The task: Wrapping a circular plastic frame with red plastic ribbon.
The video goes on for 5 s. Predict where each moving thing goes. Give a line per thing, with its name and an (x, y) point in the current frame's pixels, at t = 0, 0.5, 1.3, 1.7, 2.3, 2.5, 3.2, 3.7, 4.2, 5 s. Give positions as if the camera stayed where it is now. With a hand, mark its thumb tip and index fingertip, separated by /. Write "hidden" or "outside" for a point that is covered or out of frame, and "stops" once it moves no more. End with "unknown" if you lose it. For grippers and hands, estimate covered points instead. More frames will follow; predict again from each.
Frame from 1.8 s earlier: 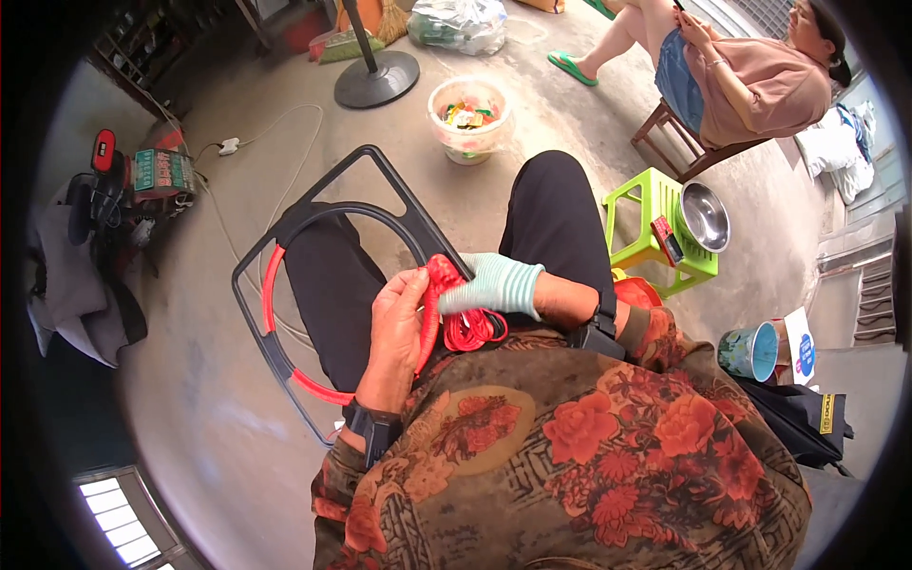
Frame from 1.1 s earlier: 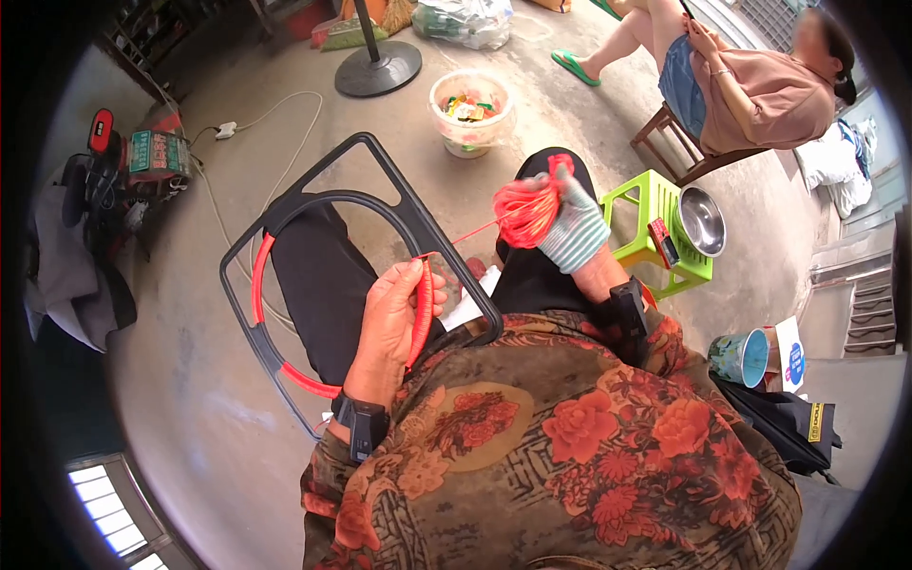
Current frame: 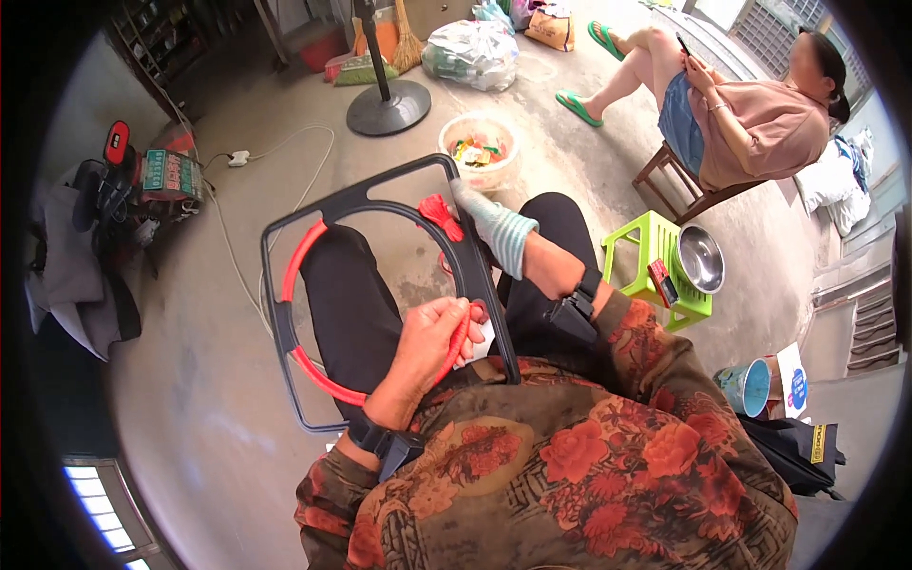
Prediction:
black plastic frame with ring: (385, 295) (372, 279) (353, 315) (349, 317) (345, 308) (355, 296) (356, 294) (354, 298) (359, 291) (363, 291)
bundle of red plastic ribbon: (445, 225) (452, 184) (546, 236) (305, 304) (381, 302) (432, 315) (596, 208) (551, 234) (422, 304) (422, 283)
left hand: (461, 299)/(476, 315) (443, 303)/(454, 319) (417, 374)/(419, 365) (421, 337)/(418, 328) (415, 331)/(422, 332) (423, 332)/(433, 334) (424, 313)/(434, 323) (424, 327)/(426, 321) (416, 305)/(428, 329) (425, 330)/(439, 321)
right hand: (458, 186)/(441, 224) (460, 170)/(456, 161) (526, 252)/(507, 252) (305, 306)/(309, 286) (387, 289)/(376, 262) (453, 199)/(450, 190) (603, 177)/(580, 188) (558, 204)/(532, 219) (411, 289)/(409, 292) (408, 254)/(392, 273)

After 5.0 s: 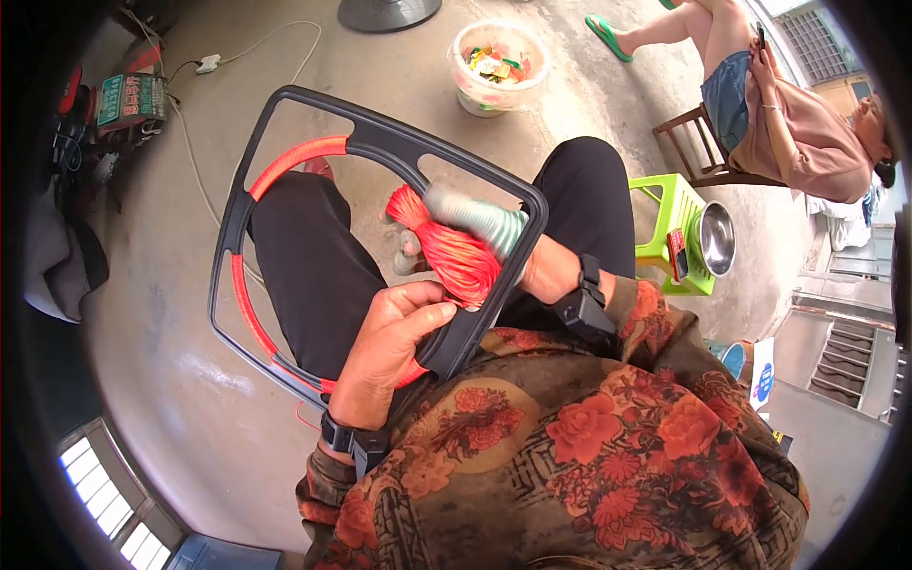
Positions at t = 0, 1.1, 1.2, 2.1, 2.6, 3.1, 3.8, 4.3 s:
bundle of red plastic ribbon: (447, 249) (608, 263) (613, 261) (436, 258) (434, 254) (555, 196) (497, 249) (437, 257)
left hand: (445, 307)/(462, 292) (429, 284)/(448, 288) (428, 283)/(447, 287) (436, 283)/(444, 300) (411, 254)/(433, 286) (409, 267)/(435, 283) (438, 288)/(439, 295) (423, 265)/(434, 286)
right hand: (432, 208)/(403, 227) (629, 219)/(592, 237) (633, 217)/(594, 235) (415, 249)/(396, 235) (429, 223)/(405, 250) (586, 150)/(556, 163) (503, 236)/(480, 227) (434, 231)/(404, 248)

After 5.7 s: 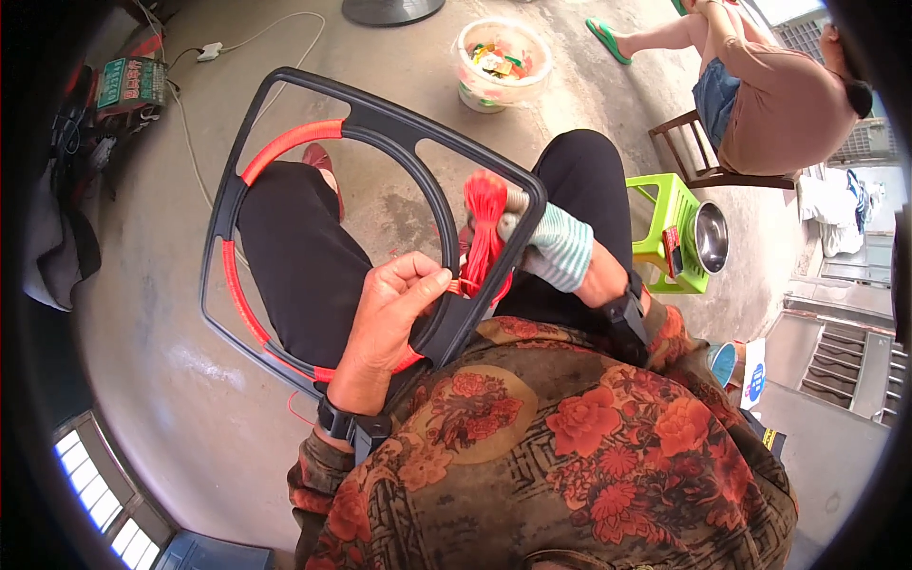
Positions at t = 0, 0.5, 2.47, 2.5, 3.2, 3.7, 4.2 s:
bundle of red plastic ribbon: (484, 231) (457, 238) (532, 161) (554, 164) (566, 221) (449, 239) (551, 184)
left hand: (446, 273)/(445, 279) (425, 250)/(448, 269) (437, 271)/(452, 267) (435, 270)/(449, 266) (425, 267)/(428, 268) (416, 251)/(436, 261) (433, 265)/(445, 259)
right hand: (503, 223)/(474, 208) (450, 198)/(424, 209) (541, 130)/(526, 132) (561, 133)/(547, 135) (572, 192)/(553, 193) (445, 201)/(420, 220) (575, 148)/(550, 159)

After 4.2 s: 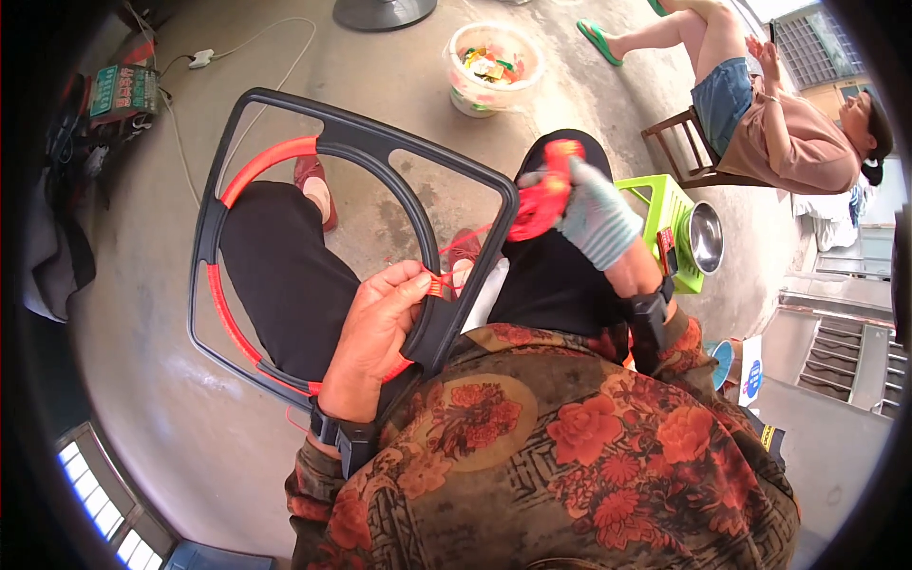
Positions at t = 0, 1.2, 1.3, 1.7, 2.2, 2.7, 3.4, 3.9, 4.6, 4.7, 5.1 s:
black plastic frame with ring: (339, 251) (338, 249) (341, 246) (334, 251) (334, 253) (336, 249) (333, 244) (337, 252) (327, 293) (339, 293) (359, 300)
bundle of red plastic ribbon: (546, 191) (421, 253) (430, 253) (482, 150) (600, 216) (419, 256) (551, 241) (556, 265) (552, 282) (573, 277) (579, 283)
left hand: (427, 278)/(440, 272) (416, 260)/(424, 279) (412, 258)/(426, 278) (420, 274)/(439, 276) (416, 272)/(419, 273) (417, 263)/(422, 275) (422, 267)/(436, 260) (429, 281)/(438, 275) (416, 336)/(423, 333) (423, 340)/(430, 337) (430, 332)/(431, 332)
right hand: (571, 154)/(545, 165) (405, 213)/(391, 250) (424, 191)/(403, 222) (526, 120)/(502, 125) (605, 166)/(587, 190) (421, 243)/(403, 242) (565, 195)/(536, 232) (561, 220)/(539, 255) (547, 237)/(527, 261) (576, 230)/(549, 257) (590, 232)/(557, 256)

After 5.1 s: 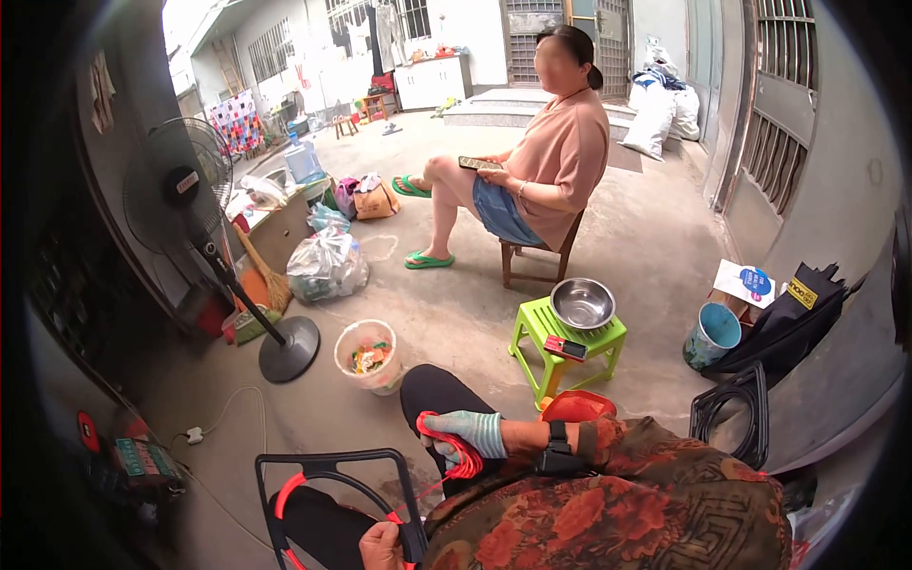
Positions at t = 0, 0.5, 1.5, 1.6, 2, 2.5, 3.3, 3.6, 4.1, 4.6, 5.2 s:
black plastic frame with ring: (342, 522) (338, 524) (345, 510) (346, 508) (349, 495) (357, 485) (360, 497) (350, 514) (348, 512) (350, 505) (352, 503)
bundle of red plastic ribbon: (450, 446) (448, 448) (458, 433) (466, 421) (480, 404) (408, 471) (391, 465) (433, 422) (471, 437) (460, 418) (401, 493)
left hand: (393, 523)/(395, 523) (394, 520)/(395, 515) (390, 506)/(396, 505) (388, 502)/(395, 503) (390, 490)/(395, 494) (403, 493)/(407, 487) (409, 495)/(413, 490) (392, 501)/(405, 499) (389, 503)/(391, 505) (395, 501)/(397, 502) (383, 491)/(393, 489)
right hand: (423, 420)/(427, 443) (422, 425)/(426, 446) (441, 420)/(442, 434) (454, 400)/(444, 418) (471, 383)/(462, 400) (412, 466)/(401, 462) (421, 473)/(418, 480) (419, 393)/(416, 407) (457, 405)/(447, 423) (457, 382)/(444, 401) (373, 468)/(377, 475)

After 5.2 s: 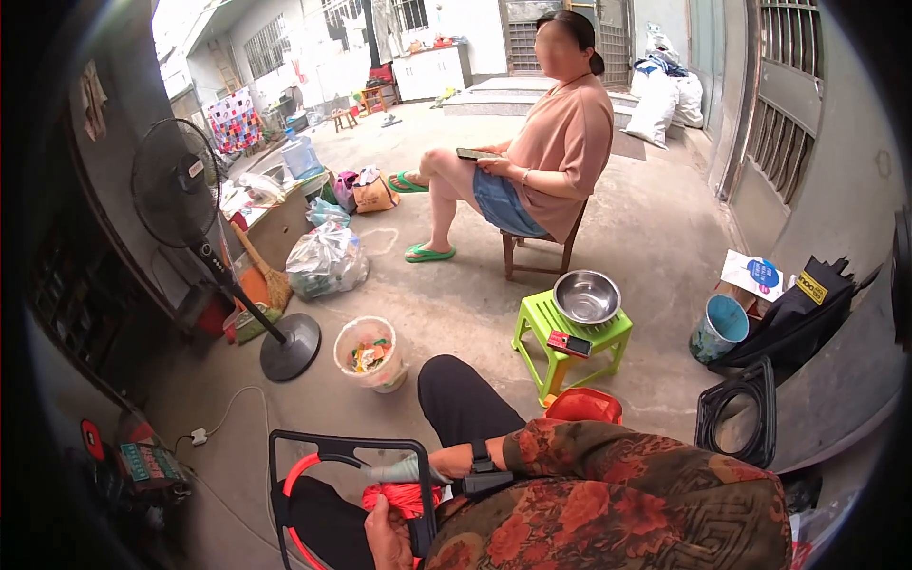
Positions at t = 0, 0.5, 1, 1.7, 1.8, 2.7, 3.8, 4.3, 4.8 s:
bundle of red plastic ribbon: (400, 499) (400, 429) (452, 432) (391, 491) (390, 493) (507, 385) (400, 485) (494, 363) (444, 469)
left hand: (382, 498)/(392, 496) (390, 507)/(401, 505) (391, 508)/(398, 513) (390, 502)/(398, 506) (391, 501)/(399, 505) (389, 515)/(400, 516) (381, 494)/(402, 490) (384, 501)/(400, 497) (394, 500)/(401, 507)
right hand: (371, 474)/(377, 480) (412, 401)/(406, 409) (467, 399)/(454, 409) (372, 462)/(371, 464) (363, 461)/(362, 463) (490, 352)/(489, 370) (372, 459)/(370, 483) (488, 333)/(476, 356) (436, 452)/(432, 455)

